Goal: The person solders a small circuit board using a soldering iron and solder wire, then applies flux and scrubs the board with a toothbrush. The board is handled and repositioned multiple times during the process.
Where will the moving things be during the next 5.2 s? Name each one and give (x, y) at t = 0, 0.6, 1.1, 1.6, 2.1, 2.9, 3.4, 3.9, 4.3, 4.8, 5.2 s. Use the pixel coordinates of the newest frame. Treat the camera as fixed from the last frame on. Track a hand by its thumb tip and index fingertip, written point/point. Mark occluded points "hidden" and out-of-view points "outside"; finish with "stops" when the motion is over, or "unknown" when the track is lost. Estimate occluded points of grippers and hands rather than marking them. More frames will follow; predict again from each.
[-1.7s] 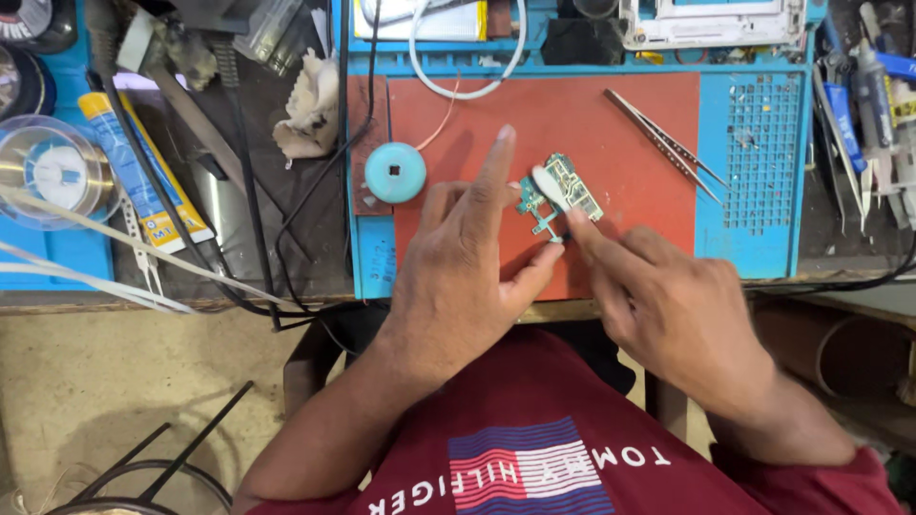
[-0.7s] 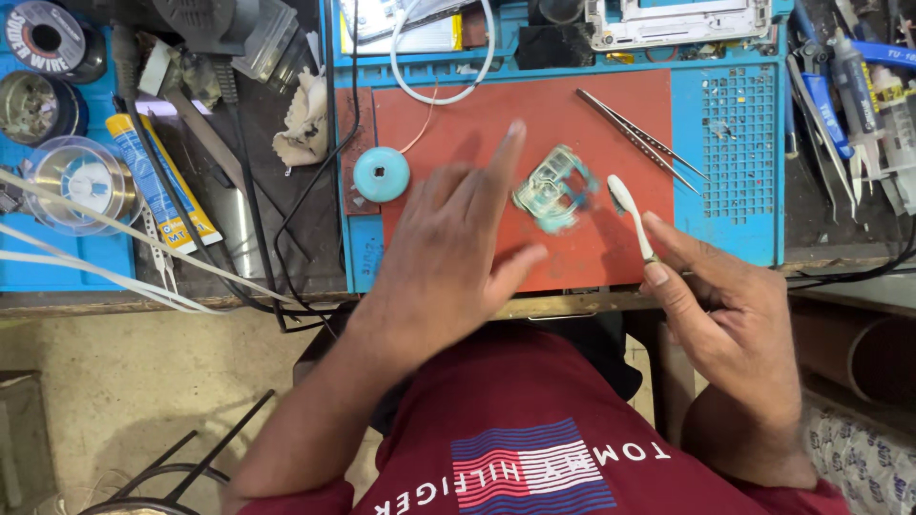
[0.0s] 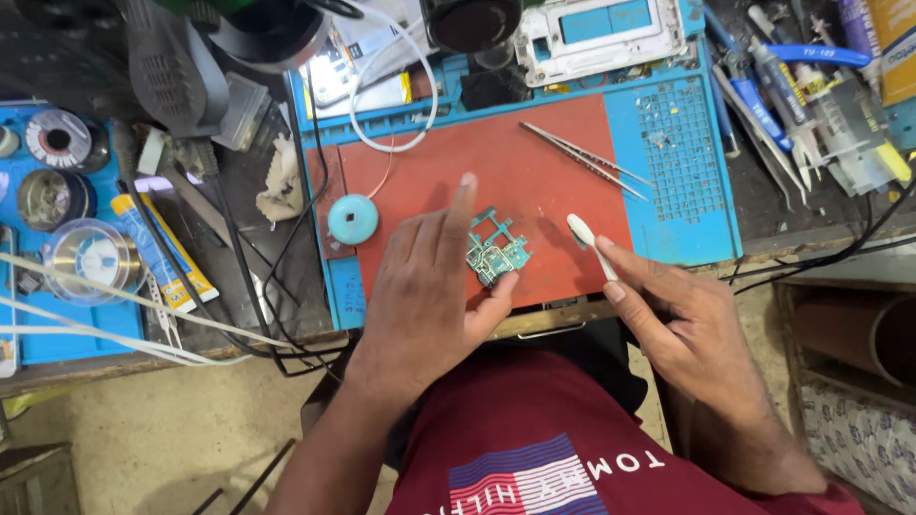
small green circuit board: (497, 249) (489, 264) (490, 263) (490, 262) (527, 341) (459, 261) (453, 277) (464, 280) (473, 277) (471, 276) (460, 283)
white toothbrush: (610, 275) (531, 271) (521, 274) (529, 276) (600, 297) (496, 294) (470, 299) (457, 314) (475, 300) (468, 308) (466, 303)
left hand: (513, 279)/(469, 173) (514, 309)/(444, 203) (509, 310)/(438, 198) (504, 304)/(433, 199) (512, 389)/(492, 278) (419, 231)/(476, 198) (410, 255)/(471, 193) (411, 241)/(492, 203) (409, 232)/(501, 188) (413, 233)/(500, 184) (406, 234)/(479, 186)
right hand: (612, 290)/(605, 239) (557, 326)/(533, 269) (551, 327)/(528, 272) (555, 330)/(532, 276) (559, 308)/(543, 289) (529, 336)/(500, 295) (520, 354)/(477, 305) (512, 365)/(467, 316) (530, 348)/(483, 308) (518, 350)/(475, 303) (518, 349)/(479, 303)

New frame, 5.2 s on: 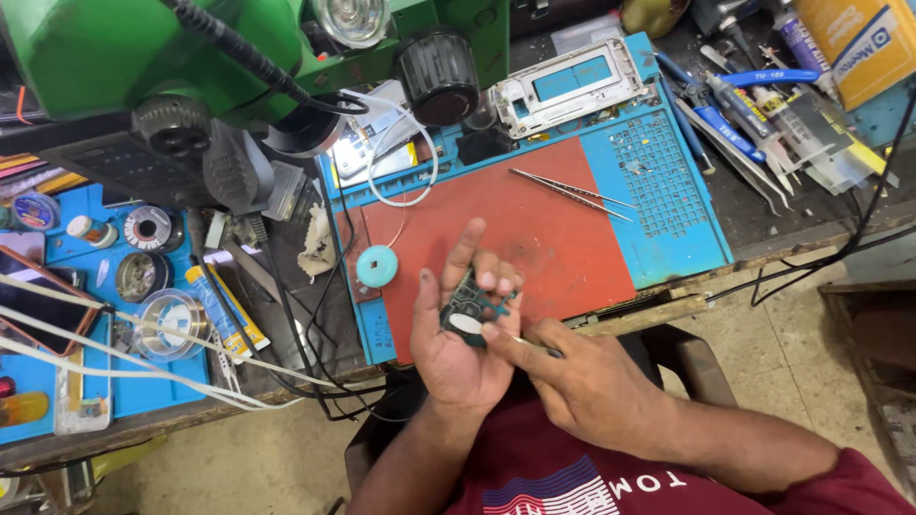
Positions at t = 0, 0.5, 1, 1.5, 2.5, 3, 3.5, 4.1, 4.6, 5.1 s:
small green circuit board: (474, 310) (475, 317) (451, 321) (437, 323) (519, 301) (498, 280) (493, 308) (481, 306) (490, 305) (475, 299)
white toothbrush: (484, 330) (488, 331) (515, 351) (513, 353) (567, 261) (520, 298) (532, 329) (539, 329) (542, 321) (507, 327)
left hand: (423, 272)/(482, 225) (414, 280)/(467, 231) (400, 286)/(451, 233) (382, 293)/(434, 234) (473, 267)/(538, 214) (450, 259)/(498, 213) (439, 291)/(481, 222) (432, 292)/(467, 220) (439, 289)/(487, 218) (432, 291)/(480, 216)
right hand: (538, 369)/(494, 328) (544, 377)/(495, 335) (542, 385)/(491, 340) (533, 385)/(483, 345) (538, 296)/(534, 259) (565, 347)/(527, 302) (552, 370)/(512, 324) (558, 363)/(512, 327) (552, 351)/(517, 320) (545, 362)/(513, 326)

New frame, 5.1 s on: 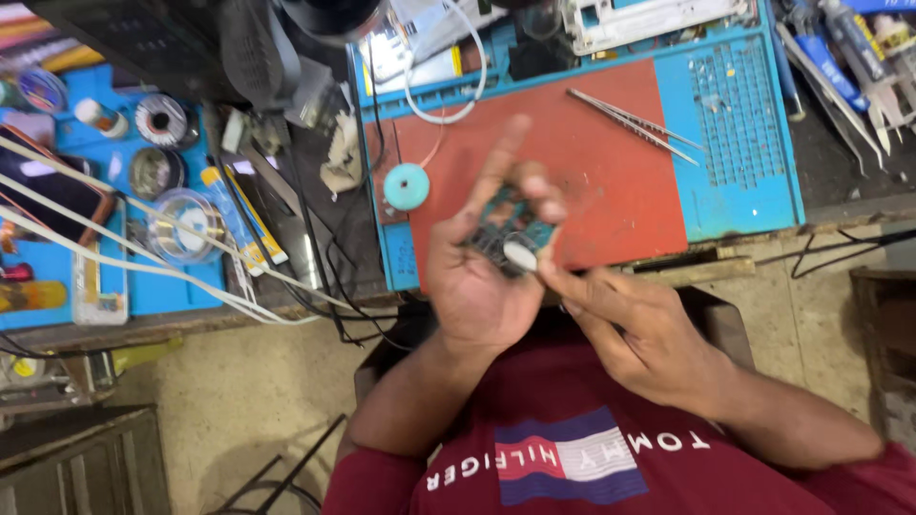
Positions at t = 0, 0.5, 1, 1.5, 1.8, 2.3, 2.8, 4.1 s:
small green circuit board: (511, 232) (480, 236) (490, 242) (494, 240) (510, 242) (509, 238) (495, 238) (504, 227)
white toothbrush: (538, 266) (514, 274) (509, 276) (513, 269) (549, 264) (558, 266) (551, 267) (532, 255)
left hand: (468, 216)/(528, 140) (443, 214)/(490, 132) (443, 222)/(492, 140) (449, 216)/(500, 140) (448, 222)/(498, 148) (457, 218)/(512, 146) (451, 220)/(501, 145) (453, 209)/(506, 135)
right hand: (573, 308)/(546, 265) (555, 313)/(517, 270) (561, 316)/(516, 272) (562, 309)/(518, 266) (560, 300)/(526, 260) (565, 300)/(532, 262) (565, 299)/(523, 266) (571, 288)/(540, 253)

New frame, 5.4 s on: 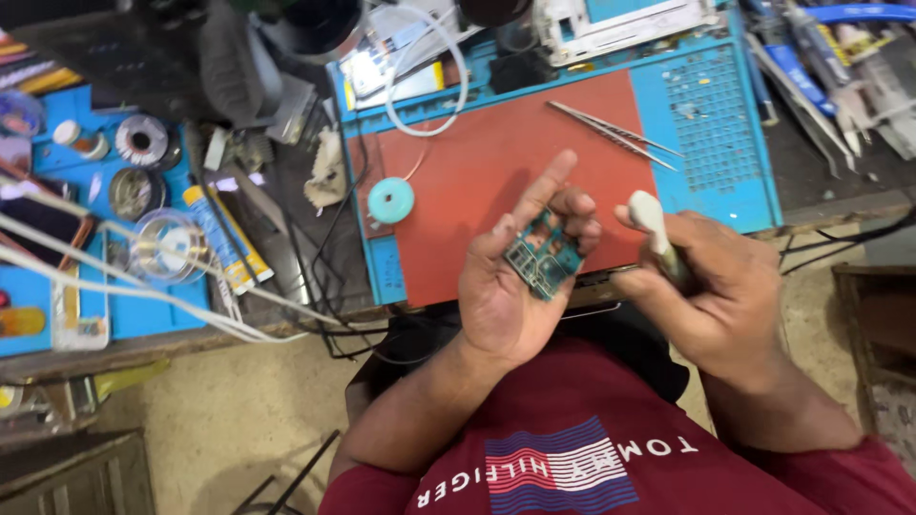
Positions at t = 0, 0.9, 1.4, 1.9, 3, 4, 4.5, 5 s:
small green circuit board: (544, 253) (565, 248) (580, 229) (533, 223) (520, 282) (483, 218) stops
white toothbrush: (663, 246) (645, 269) (674, 254) (678, 208) (618, 269) (666, 267) (635, 297) (581, 297)
yellow squeeze bottle with nozzle: (17, 322) (17, 322) (17, 322) (17, 322) (17, 322) (17, 322) (17, 322) (57, 394)
left hand: (499, 225)/(565, 169) (524, 231)/(561, 141) (565, 249)/(560, 154) (535, 243)/(510, 173) (529, 298)/(498, 249) (405, 306)/(400, 305) outside (30, 398)/(2, 390)
right hand: (617, 271)/(630, 209) (563, 302)/(643, 204) (589, 284)/(684, 183) (670, 212)/(665, 175) (589, 289)/(575, 265) (706, 223)/(663, 258) (652, 271)/(628, 262) (591, 310)/(564, 255)

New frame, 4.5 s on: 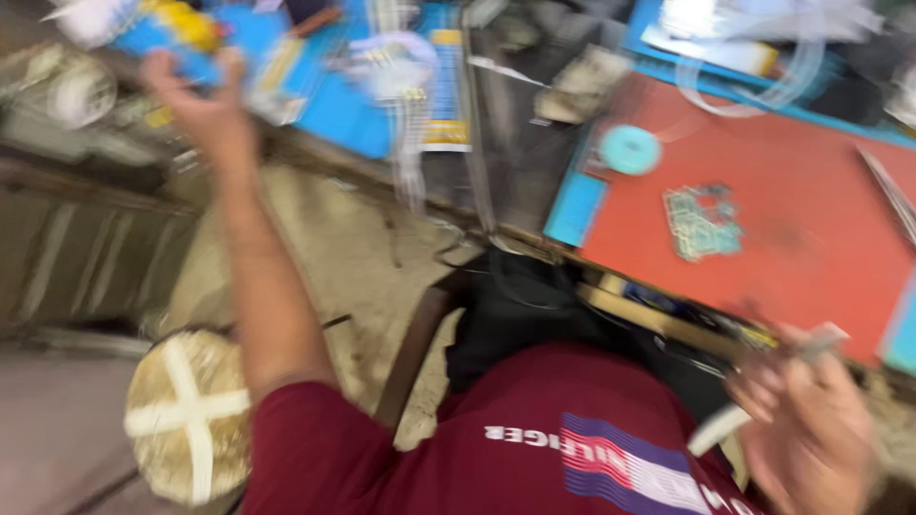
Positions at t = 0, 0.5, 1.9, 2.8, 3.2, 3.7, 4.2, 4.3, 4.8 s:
white toothbrush: (766, 389) (731, 357) (689, 315) stops
yellow squeeze bottle with nozzle: (186, 24) (245, 151) (631, 227) (631, 232) (632, 229) (630, 224) (621, 220) stops
left hand: (228, 27)/(135, 9) (225, 137)/(208, 117) (571, 235)/(617, 210) (573, 240)/(615, 218) (567, 239)/(615, 216) (569, 233)/(613, 211) (560, 230)/(606, 206) (563, 228)/(606, 206) (556, 228)/(599, 201)
right hand: (804, 378)/(781, 355) (737, 374)/(736, 310) (691, 339)/(695, 283) stops

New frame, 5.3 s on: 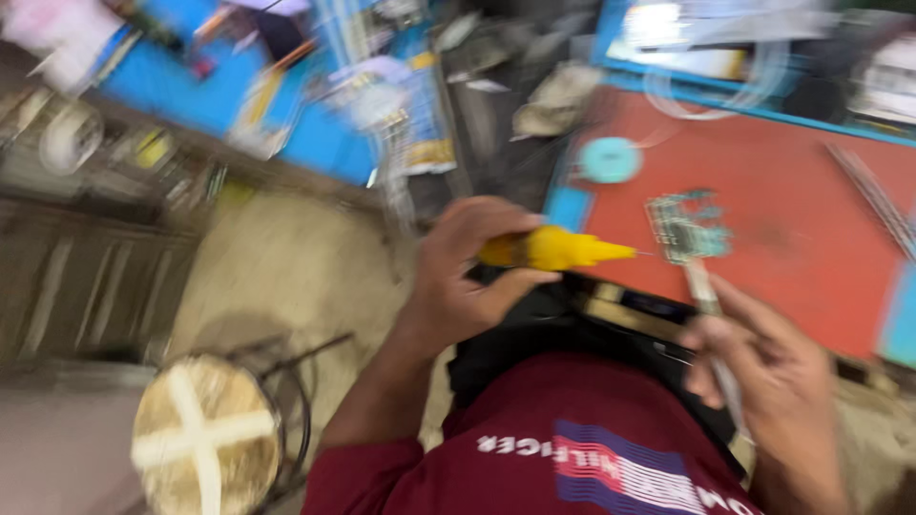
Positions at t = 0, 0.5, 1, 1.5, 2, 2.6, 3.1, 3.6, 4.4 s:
small green circuit board: (687, 226) (687, 226) (687, 226) (694, 238) (783, 301) (765, 290) (731, 294) (731, 298) (731, 304)
white toothbrush: (710, 315) (724, 302) (731, 333) (789, 352) (879, 331) (905, 358) (761, 321) (773, 319) (750, 327)
yellow squeeze bottle with nozzle: (544, 249) (174, 93) hidden hidden hidden hidden hidden hidden hidden
left hand: (546, 275)/(527, 223) (197, 69)/(139, 50) unknown
right hand: (716, 326)/(715, 282) (726, 316)/(720, 271) (745, 348)/(735, 297) (792, 366)/(799, 307) (835, 333)/(899, 274) (904, 384)/outside (758, 373)/(772, 328) (756, 380)/(763, 332) (756, 384)/(761, 334)

